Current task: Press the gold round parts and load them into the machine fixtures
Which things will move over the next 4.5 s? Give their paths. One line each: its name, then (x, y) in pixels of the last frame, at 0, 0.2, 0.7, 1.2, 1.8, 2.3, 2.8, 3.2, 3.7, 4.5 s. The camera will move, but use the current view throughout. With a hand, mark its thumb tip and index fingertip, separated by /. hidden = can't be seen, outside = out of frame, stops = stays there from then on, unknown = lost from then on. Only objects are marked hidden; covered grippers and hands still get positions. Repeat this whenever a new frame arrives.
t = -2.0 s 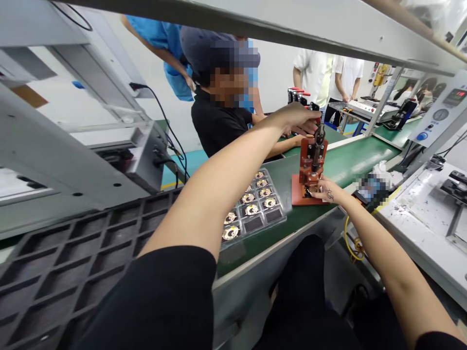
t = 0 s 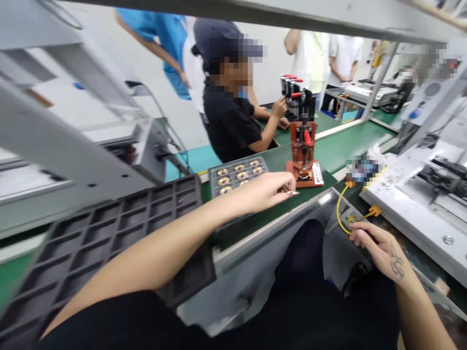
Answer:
gold round part: (290, 192) (358, 206) (428, 226) outside outside outside outside outside stops
gold round part: hidden hidden outside outside outside outside outside (416, 251) (387, 252) (397, 246)
left hand: (290, 193)/(290, 194) (357, 204)/(356, 209) (417, 227)/(415, 229) outside outside outside outside (406, 255)/(415, 247) (380, 262)/(391, 258) (395, 255)/(399, 248)
right hand: (357, 233)/(348, 229) (365, 224)/(366, 202) (407, 230)/(413, 215) outside outside outside unknown

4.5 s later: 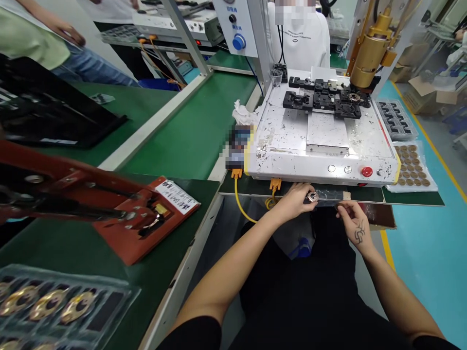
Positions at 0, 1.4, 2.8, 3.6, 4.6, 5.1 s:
gold round part: (312, 196) (308, 224) (305, 220) (295, 229) (215, 235) (132, 231)
thin brown disc: (339, 207) (311, 225) (307, 217) (298, 226) (242, 214) (181, 204)
left hand: (314, 203)/(314, 195) (305, 224)/(312, 211) (305, 227)/(301, 205) (301, 233)/(301, 230) unknown
right hand: (340, 208)/(337, 206) (316, 222)/(321, 227) (309, 222)/(313, 223) (299, 228)/(304, 227) (247, 225)/(236, 208) (183, 216)/(181, 200)

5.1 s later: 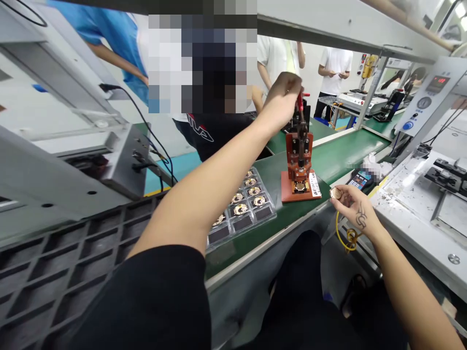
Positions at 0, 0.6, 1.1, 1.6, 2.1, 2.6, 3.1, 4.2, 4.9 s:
red toggle press lever: (300, 99) (300, 114) (300, 114) (302, 130) (305, 151) stops
gold round part: (300, 188) (300, 186) (260, 177) (262, 177) (288, 197) (312, 212) (305, 222) (186, 192) (171, 204)
gold round part: (336, 193) (314, 183) (301, 185) stops
gold round part: (259, 200) (259, 200) (259, 200) (259, 200) (259, 200) (259, 200) (259, 200) (259, 200) (278, 190)
thin brown disc: (336, 193) (290, 184) (259, 177) (262, 177) (287, 197) (312, 212) (306, 221) hidden (171, 204)
left hand: (297, 82)/(298, 91) (303, 191)/(304, 187) (268, 185)/(267, 179) (269, 186)/(270, 177) (292, 207)/(295, 193) (314, 220)/(319, 206) (312, 223)/(304, 214) (210, 194)/(207, 198) (277, 192)/(276, 193)
right hand: (333, 200)/(335, 191) (312, 187)/(312, 183) (300, 190)/(301, 185) unknown

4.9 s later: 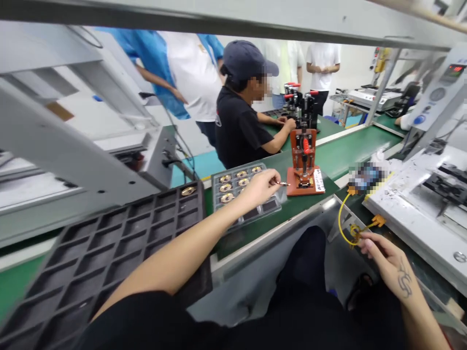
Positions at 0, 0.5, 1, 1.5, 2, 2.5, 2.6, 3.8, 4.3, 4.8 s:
gold round part: hidden outside outside outside outside outside outside (386, 260) stops
gold round part: (282, 184) (411, 228) outside outside outside outside outside outside stops
left hand: (281, 186)/(280, 187) (399, 226)/(405, 232) outside outside outside outside outside (379, 265)/(387, 262) (377, 263)/(384, 262) (378, 265)/(384, 260)
right hand: (365, 241)/(359, 235) (396, 236)/(400, 219) outside outside outside outside outside (394, 255)/(391, 249) (385, 273)/(379, 268) (412, 285)/(407, 281)

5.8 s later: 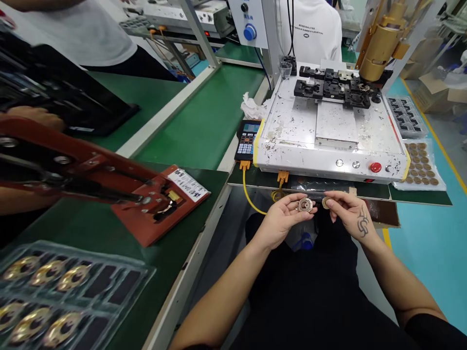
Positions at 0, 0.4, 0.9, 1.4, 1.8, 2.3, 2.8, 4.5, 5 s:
gold round part: (305, 205) (303, 211) (300, 215) (303, 217) (306, 215) (302, 214) (291, 213) (149, 210) (145, 199)
gold round part: (165, 210) (165, 210) (165, 210) (165, 210) (165, 210) (165, 210) (165, 210) (165, 210) (155, 205)
thin brown disc: (326, 202) (325, 208) (317, 212) (305, 217) (306, 216) (302, 213) (290, 212) (136, 216) (128, 218)
left hand: (312, 214)/(306, 198) (301, 209)/(307, 200) (300, 213)/(307, 203) (304, 217)/(311, 203) (306, 217)/(313, 204) (307, 220)/(308, 199) (297, 217)/(297, 208) unknown
right hand: (327, 200)/(324, 195) (326, 205)/(328, 206) (322, 208)/(326, 215) (313, 211)/(318, 219) (314, 212)/(320, 218) (311, 215)/(309, 211) (297, 212)/(299, 207) (188, 200)/(192, 185) (177, 197)/(174, 187)

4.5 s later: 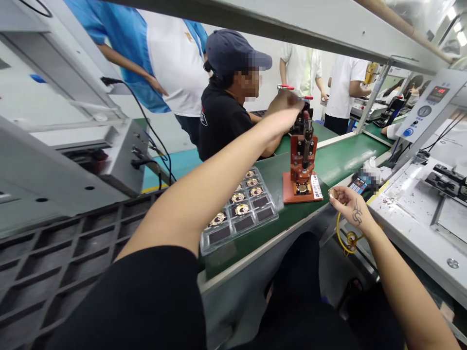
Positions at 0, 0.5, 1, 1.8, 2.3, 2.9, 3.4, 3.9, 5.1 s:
red toggle press lever: hidden (306, 117) (306, 117) (306, 117) (306, 117) (322, 133) (316, 157) stops
gold round part: (333, 193) (316, 185) (304, 188) stops
gold round part: (301, 189) (302, 187) (274, 176) (285, 189) (278, 186) (247, 190) (120, 205) (136, 209) hidden
gold round part: (242, 208) (242, 208) (242, 208) (242, 208) (242, 208) (242, 208) (242, 208) (242, 208) (395, 233)
thin brown disc: (333, 193) (315, 190) (303, 187) (303, 189) (303, 189) hidden hidden hidden hidden
right hand: (330, 198)/(332, 192) (314, 191)/(314, 185) (301, 193)/(299, 186) (316, 195)/(319, 192) (329, 158)/(326, 165) (328, 129)/(317, 124) (326, 187)/(322, 163) (352, 230)/(347, 211) (407, 247)/(408, 228)

